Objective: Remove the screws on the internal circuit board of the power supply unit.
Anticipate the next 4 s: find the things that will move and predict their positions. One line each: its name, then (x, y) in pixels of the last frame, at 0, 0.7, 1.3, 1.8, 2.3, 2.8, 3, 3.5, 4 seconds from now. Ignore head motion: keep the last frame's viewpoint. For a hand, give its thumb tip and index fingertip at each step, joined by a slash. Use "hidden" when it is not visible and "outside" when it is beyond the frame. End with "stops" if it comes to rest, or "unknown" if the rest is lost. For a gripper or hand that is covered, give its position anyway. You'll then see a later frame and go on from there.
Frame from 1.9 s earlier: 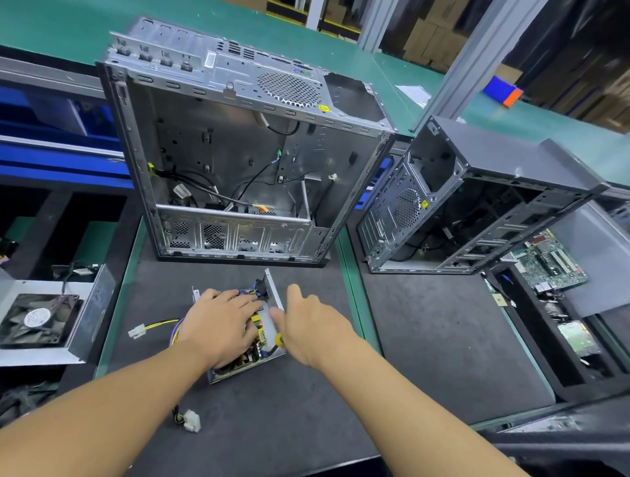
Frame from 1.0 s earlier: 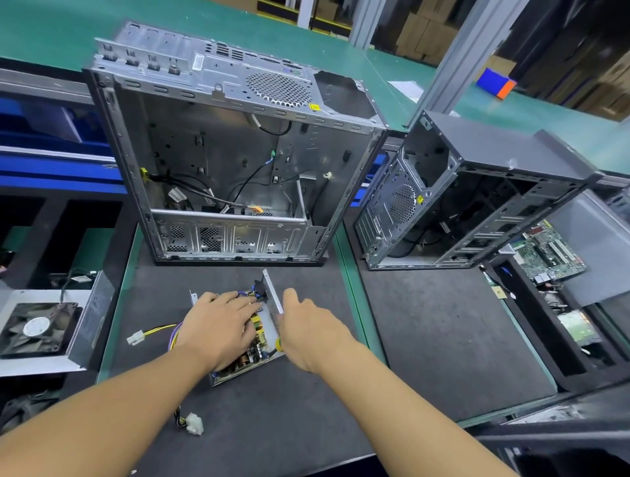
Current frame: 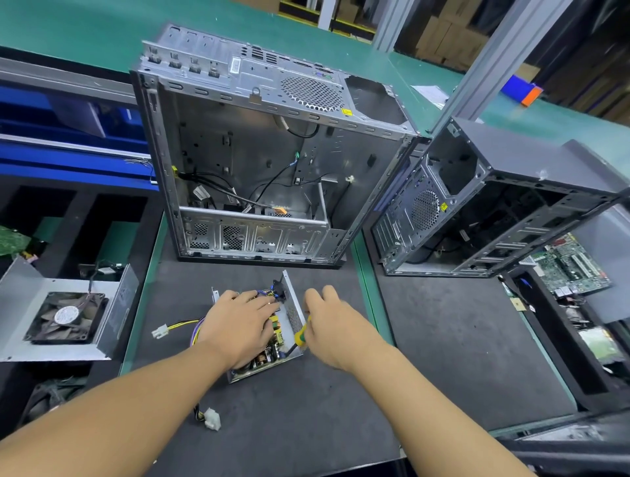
green and yellow screwdriver: (300, 336) (311, 336) (307, 293) (186, 262) (3, 325) (257, 289) (287, 323) (232, 366) (228, 363)
left hand: (271, 317)/(275, 306) (271, 325)/(277, 313) (289, 320)/(278, 314) (131, 264)/(140, 256) outside (229, 374)/(242, 314) (235, 368)/(245, 342) (212, 343)/(212, 353) (220, 335)/(234, 325)
right hand: (309, 321)/(313, 309) (315, 309)/(319, 307) (324, 260)/(327, 265) (196, 226)/(205, 231) outside/(10, 269) (251, 251)/(263, 243) (283, 295)/(293, 286) (227, 358)/(239, 349) (223, 356)/(230, 346)

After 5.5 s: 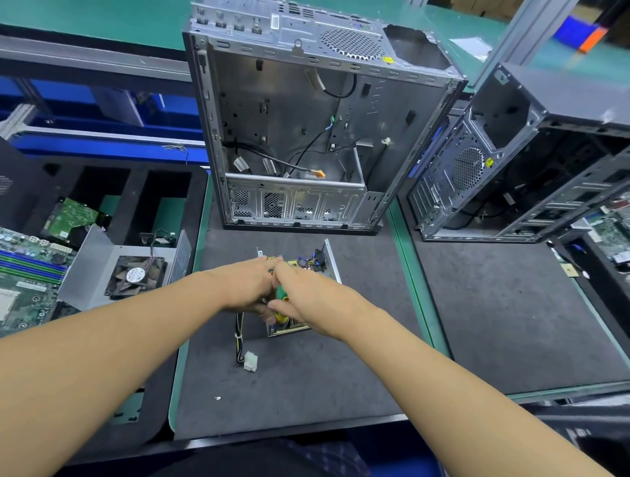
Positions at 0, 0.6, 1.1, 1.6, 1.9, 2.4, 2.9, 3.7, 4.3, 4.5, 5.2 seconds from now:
green and yellow screwdriver: (281, 311) (281, 312) (282, 310) (276, 309) (273, 322) (275, 314) (278, 314) (283, 316) (287, 317) (290, 318) (285, 319)
left hand: (279, 321)/(282, 303) (276, 315)/(276, 311) (279, 314)/(277, 309) (278, 304)/(280, 300) (267, 295)/(283, 290) (260, 296)/(263, 295) (280, 275)/(290, 243) (284, 294)/(293, 262) (286, 290)/(287, 271) (283, 288)/(288, 265) (287, 271)/(289, 263)
right hand: (271, 300)/(279, 275) (270, 302)/(280, 282) (271, 299)/(281, 284) (262, 306)/(277, 292) (257, 302)/(271, 285) (275, 295)/(276, 278) (285, 300)/(282, 282) (275, 291)/(281, 249) (290, 305)/(282, 281) (279, 292)/(293, 273) (278, 298)/(289, 281)

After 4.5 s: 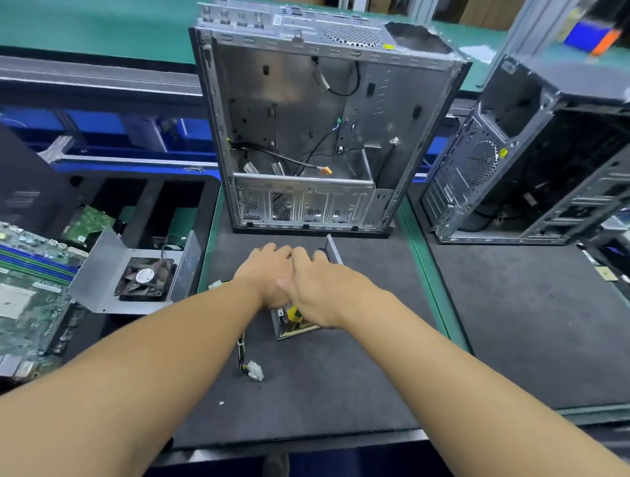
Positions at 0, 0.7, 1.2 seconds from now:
left hand: (290, 288)/(296, 266) (294, 271)/(296, 263) (294, 274)/(296, 264)
right hand: (282, 284)/(298, 267) (282, 290)/(294, 274) (283, 282)/(306, 278)

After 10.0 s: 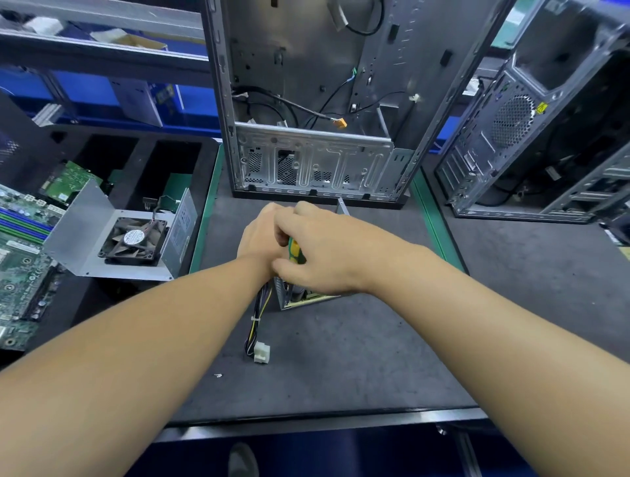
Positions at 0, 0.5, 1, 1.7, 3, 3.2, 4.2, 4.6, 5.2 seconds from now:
open power supply unit with circuit board and wires: hidden hidden (311, 262) (308, 261) (311, 268) (314, 269) (317, 273) stops
green and yellow screwdriver: (295, 260) (295, 275) (300, 276) (342, 311) (371, 320) (373, 315) hidden hidden hidden
right hand: (280, 260)/(287, 244) (273, 239)/(293, 229) (292, 250)/(298, 248) (341, 281)/(334, 272) (322, 265)/(323, 264) (320, 268)/(316, 264) (320, 273)/(321, 268) (321, 279)/(330, 281) (319, 282)/(322, 282)

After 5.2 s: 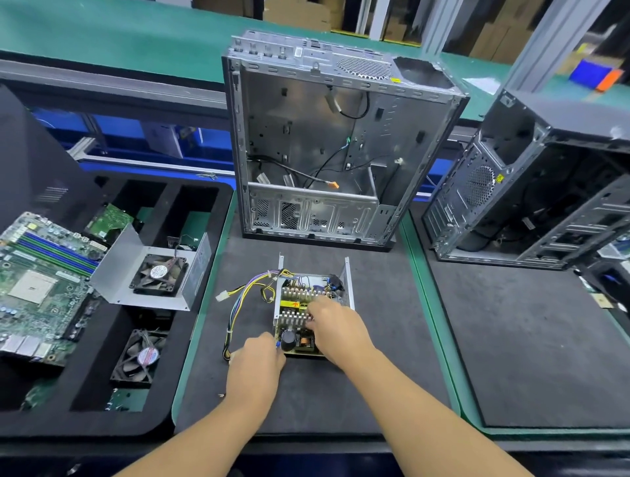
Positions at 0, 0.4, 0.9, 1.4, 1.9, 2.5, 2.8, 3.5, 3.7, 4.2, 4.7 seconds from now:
open power supply unit with circuit board and wires: (311, 313) (310, 313) (309, 310) (309, 312) (318, 315) (311, 307) (313, 306) (314, 309) (308, 311) (321, 293) (323, 292)
green and yellow screwdriver: hidden hidden hidden (360, 367) (371, 360) (383, 353) (389, 350) (398, 316) (392, 325) (404, 356) (341, 275)
left hand: (273, 343)/(268, 352) (266, 348)/(261, 349) (90, 364)/(98, 351) (209, 308)/(216, 303) (287, 316)/(281, 295) (266, 301)/(257, 279) (275, 254)/(277, 267) (280, 305)/(265, 294) (258, 302)/(262, 297) (294, 255)/(310, 250) (305, 258)/(308, 246)
right hand: (311, 318)/(313, 317) (309, 316)/(313, 317) (307, 315)/(315, 316) (309, 316)/(305, 308) (338, 329)/(325, 321) (339, 279)/(341, 270) (355, 301)/(359, 300) (351, 276)/(361, 276) (350, 289)/(356, 290) (333, 313)/(350, 323) (303, 218)/(307, 222)

